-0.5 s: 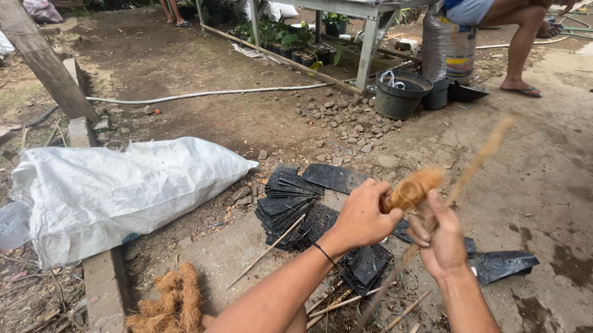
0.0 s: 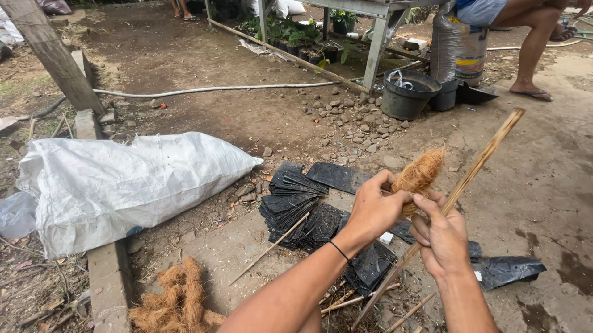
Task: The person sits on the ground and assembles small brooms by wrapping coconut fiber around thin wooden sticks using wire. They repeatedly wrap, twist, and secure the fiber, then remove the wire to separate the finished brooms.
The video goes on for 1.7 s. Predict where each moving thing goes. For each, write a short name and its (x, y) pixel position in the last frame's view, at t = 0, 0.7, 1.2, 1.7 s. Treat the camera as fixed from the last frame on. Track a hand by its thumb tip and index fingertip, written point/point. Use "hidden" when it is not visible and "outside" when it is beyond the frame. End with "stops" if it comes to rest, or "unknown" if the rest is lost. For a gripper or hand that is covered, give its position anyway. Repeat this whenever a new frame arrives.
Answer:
brown coconut fiber bundle: (417, 176) (394, 162) (443, 203) (442, 213)
long bamboo stick: (442, 213) (426, 214) (469, 225) (466, 237)
left hand: (406, 194)/(398, 192) (386, 171)/(379, 174) (422, 213)/(415, 201) (412, 223)/(429, 229)
right hand: (420, 200)/(420, 194) (390, 213)/(402, 215) (431, 206)/(436, 197) (456, 207)/(453, 208)

